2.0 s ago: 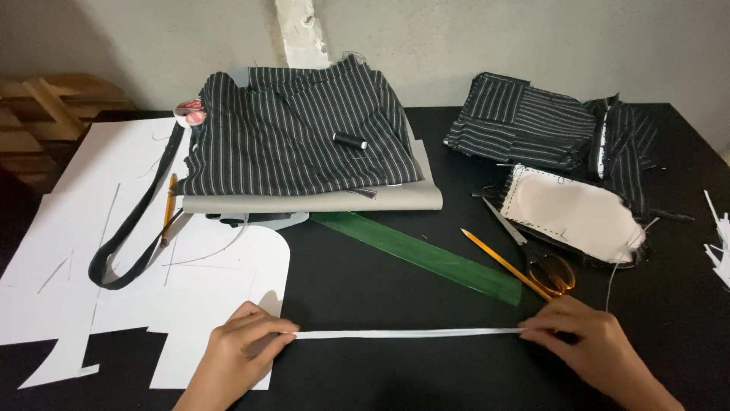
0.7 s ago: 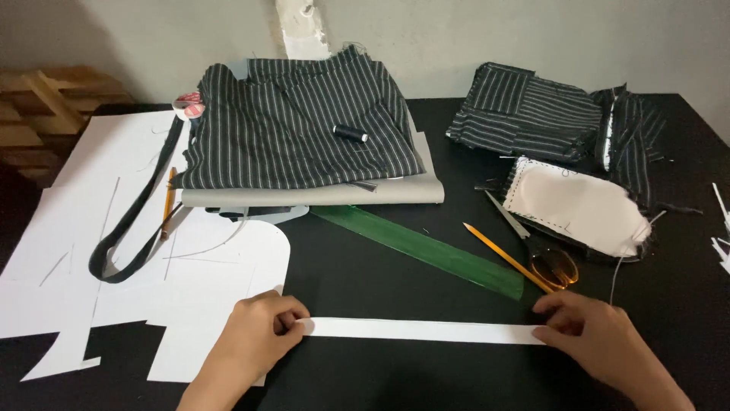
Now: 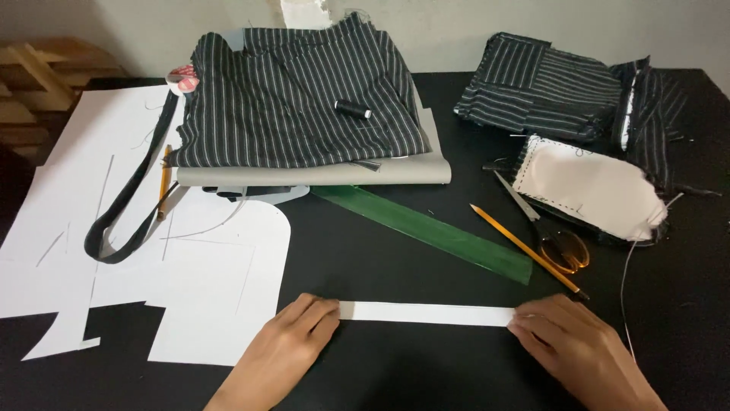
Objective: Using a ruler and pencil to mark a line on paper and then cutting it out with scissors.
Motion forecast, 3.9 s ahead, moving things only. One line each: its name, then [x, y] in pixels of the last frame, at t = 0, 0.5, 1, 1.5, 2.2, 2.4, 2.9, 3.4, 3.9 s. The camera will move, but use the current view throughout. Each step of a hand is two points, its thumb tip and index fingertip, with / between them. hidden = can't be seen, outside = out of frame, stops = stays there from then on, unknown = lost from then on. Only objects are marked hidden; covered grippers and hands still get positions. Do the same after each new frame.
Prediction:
left hand: [319, 332]/[339, 318] [353, 355]/[345, 310] [287, 332]/[318, 287] [284, 320]/[317, 292] [305, 330]/[336, 310] [323, 339]/[352, 305] [348, 342]/[350, 306] [347, 343]/[350, 305] [339, 343]/[350, 303]
right hand: [516, 329]/[514, 325] [531, 340]/[508, 318] [514, 332]/[507, 316] [513, 335]/[508, 313] [517, 327]/[509, 312] [512, 336]/[505, 311] [523, 351]/[496, 308] [523, 353]/[494, 307] [519, 360]/[497, 311]

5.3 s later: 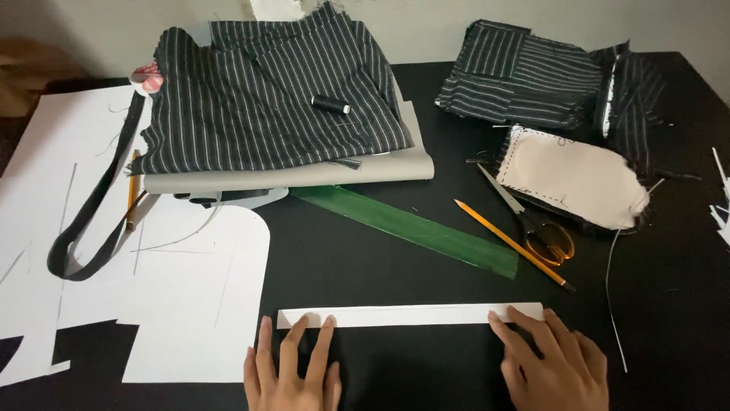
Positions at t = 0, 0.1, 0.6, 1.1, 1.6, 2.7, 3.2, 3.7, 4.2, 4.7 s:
left hand: [331, 356]/[330, 318] [329, 355]/[329, 318] [355, 365]/[329, 317] [384, 383]/[347, 314] [423, 391]/[357, 311] [417, 369]/[396, 311] [404, 351]/[394, 314] [391, 343]/[393, 314] [400, 345]/[404, 315] [387, 322]/[399, 311]
right hand: [515, 347]/[492, 313] [514, 349]/[491, 314] [514, 356]/[490, 312] [515, 361]/[491, 311] [503, 345]/[492, 312] [496, 344]/[489, 312] [482, 331]/[471, 300] [449, 320]/[439, 306] [449, 321]/[443, 313] [444, 327]/[444, 321]

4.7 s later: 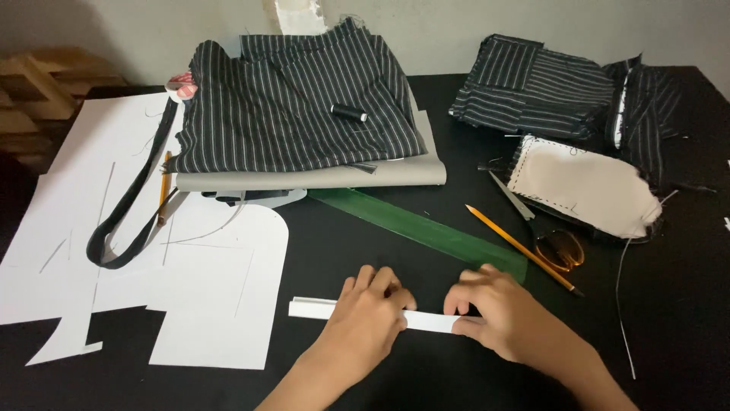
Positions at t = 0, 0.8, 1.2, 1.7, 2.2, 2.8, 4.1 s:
left hand: [397, 319]/[410, 309] [388, 314]/[390, 316] [326, 314]/[331, 310] [302, 313]/[305, 301] [303, 313]/[302, 313] [298, 316]/[298, 313] [289, 324]/[319, 311]
right hand: [453, 326]/[454, 321] [446, 319]/[451, 328] [479, 324]/[475, 316] [528, 328]/[523, 306] [545, 330]/[535, 317] [550, 325]/[546, 310] [544, 330]/[522, 324]

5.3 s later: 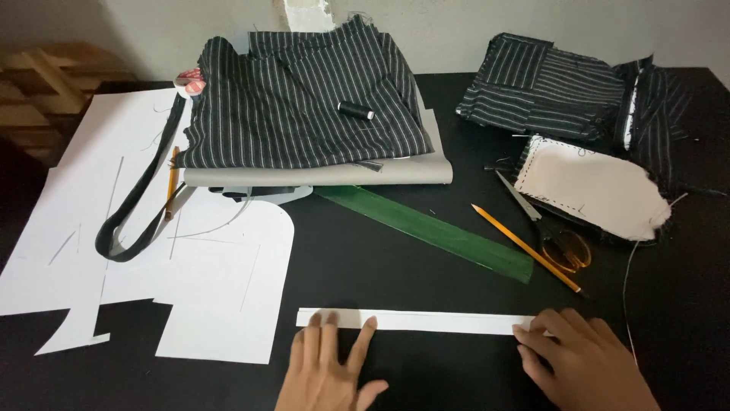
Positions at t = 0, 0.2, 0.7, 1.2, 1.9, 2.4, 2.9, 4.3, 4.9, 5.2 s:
stacked white paper strips: [429, 322] [428, 321] [429, 322] [428, 319] [430, 317] [417, 314] [418, 312] [424, 320] [441, 274] [455, 267]
yellow pencil: [529, 250] [529, 250] [529, 250] [532, 241] [544, 224] [577, 244] [509, 275] [564, 279] [503, 138] [498, 123]
left hand: [390, 382]/[371, 316] [403, 386]/[378, 317] [433, 402]/[397, 318] [377, 329]/[385, 318] [386, 326]/[389, 325] [381, 315]/[390, 319] [377, 320]/[382, 313] [325, 336]/[331, 298] [479, 229]/[477, 284] [489, 229]/[488, 288]
right hand: [527, 350]/[520, 335] [525, 349]/[520, 333] [530, 309]/[528, 299] [529, 244]/[538, 232] [544, 241]/[549, 216] [531, 315]/[530, 258] [494, 314]/[488, 307] [555, 320]/[551, 324] [491, 218]/[460, 170] [489, 227]/[458, 192]

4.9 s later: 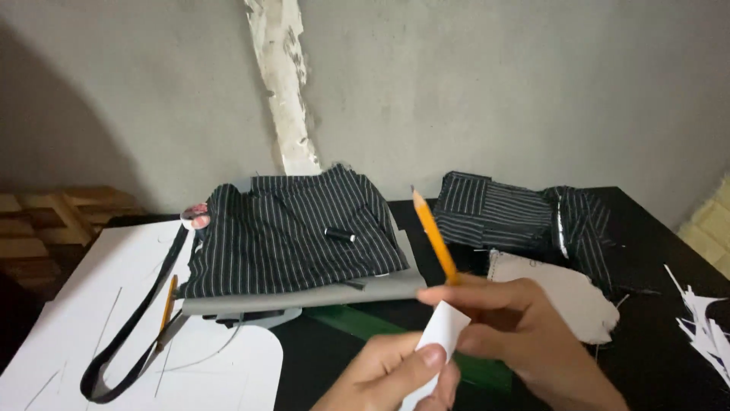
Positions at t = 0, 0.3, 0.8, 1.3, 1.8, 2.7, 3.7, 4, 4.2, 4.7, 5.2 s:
stacked white paper strips: [416, 390] [425, 383] [402, 367] [415, 328] [414, 328] [398, 356] [394, 379] [383, 363] stops
yellow pencil: [451, 272] [445, 262] [451, 255] [474, 258] [474, 258] [468, 262] [500, 238] [580, 252] [556, 289] [513, 331] [517, 367]
left hand: [440, 349]/[445, 398] [444, 350]/[451, 401] [439, 345]/[450, 388] [426, 326]/[445, 376] [426, 328]/[439, 385] [430, 328]/[448, 365] [418, 326]/[425, 387] [427, 328]/[425, 387] [428, 327]/[424, 383] [421, 325]/[419, 377] [423, 329]/[420, 376]
right hand: [450, 337]/[423, 296] [449, 345]/[423, 315] [447, 312]/[421, 297] [439, 322]/[421, 305] [440, 319]/[421, 307] [436, 319]/[424, 326] [509, 288]/[458, 264] [600, 262]/[569, 237] [521, 301]/[530, 290] [505, 320]/[477, 330] [477, 375]/[464, 355]

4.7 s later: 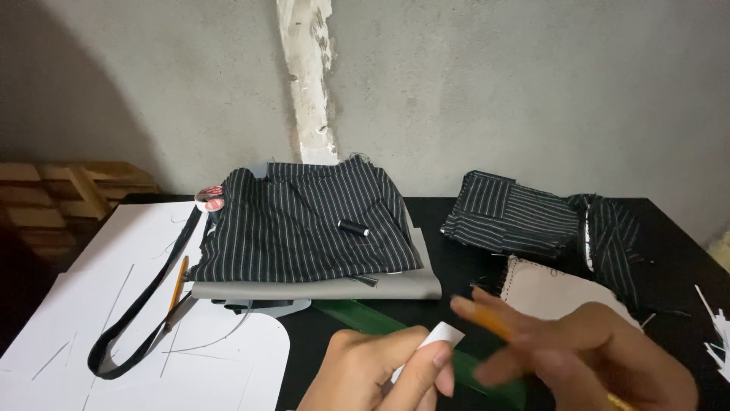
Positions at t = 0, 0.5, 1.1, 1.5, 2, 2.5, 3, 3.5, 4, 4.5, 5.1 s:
stacked white paper strips: [399, 372] [401, 378] [435, 343] [437, 343] [438, 349] [455, 309] [399, 367] [451, 342] [472, 393] stops
yellow pencil: [553, 360] [546, 394] [539, 385] [539, 386] [553, 348] [712, 271] [480, 365] [516, 329] [535, 352] [530, 351] [533, 345]
left hand: [445, 341]/[440, 397] [446, 346]/[441, 396] [443, 344]/[439, 388] [443, 345]/[438, 389] [451, 351]/[451, 400] [384, 348]/[370, 383] [392, 374]/[384, 386] [386, 287]/[389, 277] [454, 354]/[461, 361] [458, 353]/[464, 335] [453, 327]/[441, 295]
right hand: [545, 347]/[511, 354] [499, 398]/[488, 376] [555, 387]/[504, 362] [557, 392]/[503, 355] [478, 349]/[470, 343] [632, 240]/[651, 239] [423, 370]/[407, 344] [446, 329]/[441, 288] [460, 345]/[435, 330] [459, 341]/[439, 321] [455, 314]/[444, 320]

